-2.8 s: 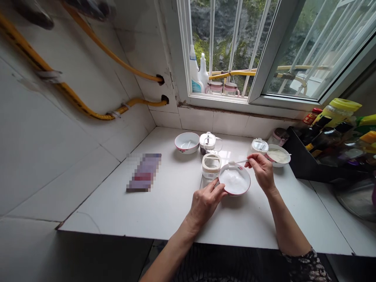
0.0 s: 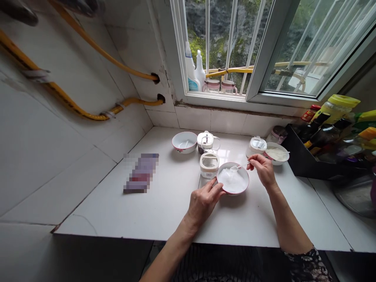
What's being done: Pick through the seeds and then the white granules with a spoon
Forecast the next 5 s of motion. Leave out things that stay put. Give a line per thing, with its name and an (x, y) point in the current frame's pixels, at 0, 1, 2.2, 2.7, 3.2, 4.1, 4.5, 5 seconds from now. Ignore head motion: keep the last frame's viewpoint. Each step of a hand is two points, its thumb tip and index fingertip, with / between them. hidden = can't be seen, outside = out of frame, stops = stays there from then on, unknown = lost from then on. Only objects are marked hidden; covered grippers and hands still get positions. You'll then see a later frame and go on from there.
small white plastic spoon: (241, 165) (224, 158) (239, 165) (238, 164) (216, 163) (239, 167) (241, 166) (231, 160)
right hand: (250, 160)/(248, 162) (235, 156)/(234, 157) (248, 160)/(246, 161) (247, 159)/(247, 160) (226, 162)/(222, 164) (247, 162)/(245, 164) (251, 160)/(249, 161) (241, 156)/(241, 157)

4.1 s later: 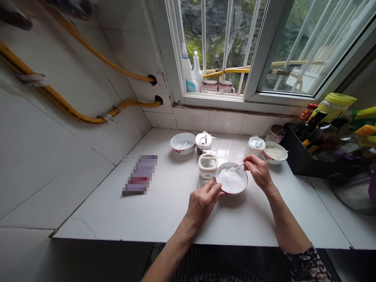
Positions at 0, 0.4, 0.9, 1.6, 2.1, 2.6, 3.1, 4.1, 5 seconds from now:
small white plastic spoon: (237, 167) (240, 166) (229, 160) (237, 161) (235, 167) (237, 166) (230, 159) (238, 167) (236, 167)
right hand: (246, 161)/(243, 164) (250, 159)/(248, 160) (240, 156)/(240, 157) (246, 156)/(245, 157) (241, 162)/(240, 165) (245, 160)/(245, 161) (240, 156)/(240, 157) (245, 162)/(242, 165) (246, 161)/(245, 162)

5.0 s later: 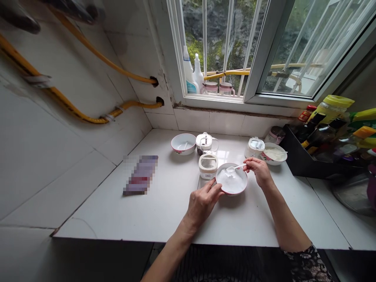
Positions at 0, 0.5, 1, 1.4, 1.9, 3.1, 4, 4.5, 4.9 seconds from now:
small white plastic spoon: (236, 168) (218, 159) (236, 163) (236, 168) stops
right hand: (246, 162)/(244, 163) (229, 159)/(226, 160) (245, 158)/(242, 160) (243, 162)/(241, 164) (246, 160)/(245, 162) (243, 162)/(240, 164) stops

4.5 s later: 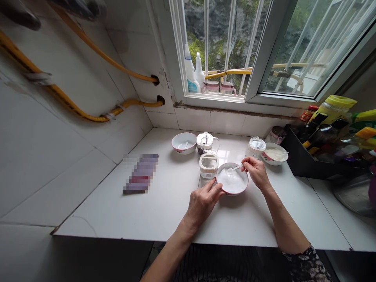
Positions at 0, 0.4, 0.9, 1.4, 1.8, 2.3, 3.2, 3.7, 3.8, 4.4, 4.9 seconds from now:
small white plastic spoon: (236, 168) (236, 167) (238, 166) (238, 164) (219, 158) (239, 164) (242, 166) (241, 166) (241, 166) (239, 166) (216, 163)
right hand: (244, 162)/(242, 164) (244, 162)/(243, 164) (246, 161)/(245, 163) (246, 160)/(245, 161) (229, 159)/(227, 159) (247, 159)/(245, 160) (251, 160)/(250, 162) (248, 162)/(247, 164) (250, 161)/(248, 163) (247, 162)/(246, 163) (226, 163)/(224, 164)

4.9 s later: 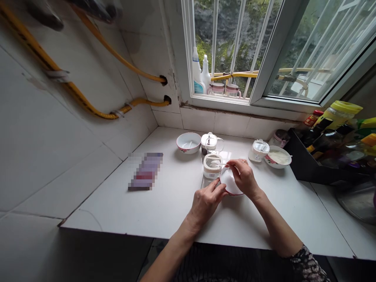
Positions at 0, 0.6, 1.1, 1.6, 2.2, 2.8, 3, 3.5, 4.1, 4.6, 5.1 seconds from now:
small white plastic spoon: (220, 164) (243, 169) (243, 167) (239, 165) (223, 162) (240, 170) (243, 169) (240, 168) (223, 163) (239, 170) (243, 167)
right hand: (230, 164)/(228, 165) (251, 165)/(248, 167) (253, 163)/(251, 164) (249, 162)/(248, 162) (235, 164)/(230, 166) (248, 167)/(246, 169) (252, 164)/(250, 165) (250, 162)/(249, 162) (234, 163)/(230, 165) (247, 166)/(245, 169) (252, 162)/(251, 163)

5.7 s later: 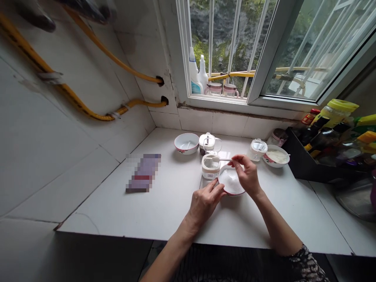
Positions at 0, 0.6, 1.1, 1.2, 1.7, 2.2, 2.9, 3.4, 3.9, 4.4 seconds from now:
small white plastic spoon: (223, 160) (241, 168) (241, 168) (241, 167) (233, 162) (237, 162) (240, 168) (239, 166) (218, 166) (245, 168)
right hand: (234, 161)/(232, 161) (249, 164)/(245, 166) (251, 162)/(249, 163) (251, 162)/(249, 163) (243, 157)/(242, 159) (246, 160)/(242, 161) (248, 163)/(246, 164) (248, 162)/(248, 162) (228, 166)/(224, 169) (253, 163)/(250, 165)

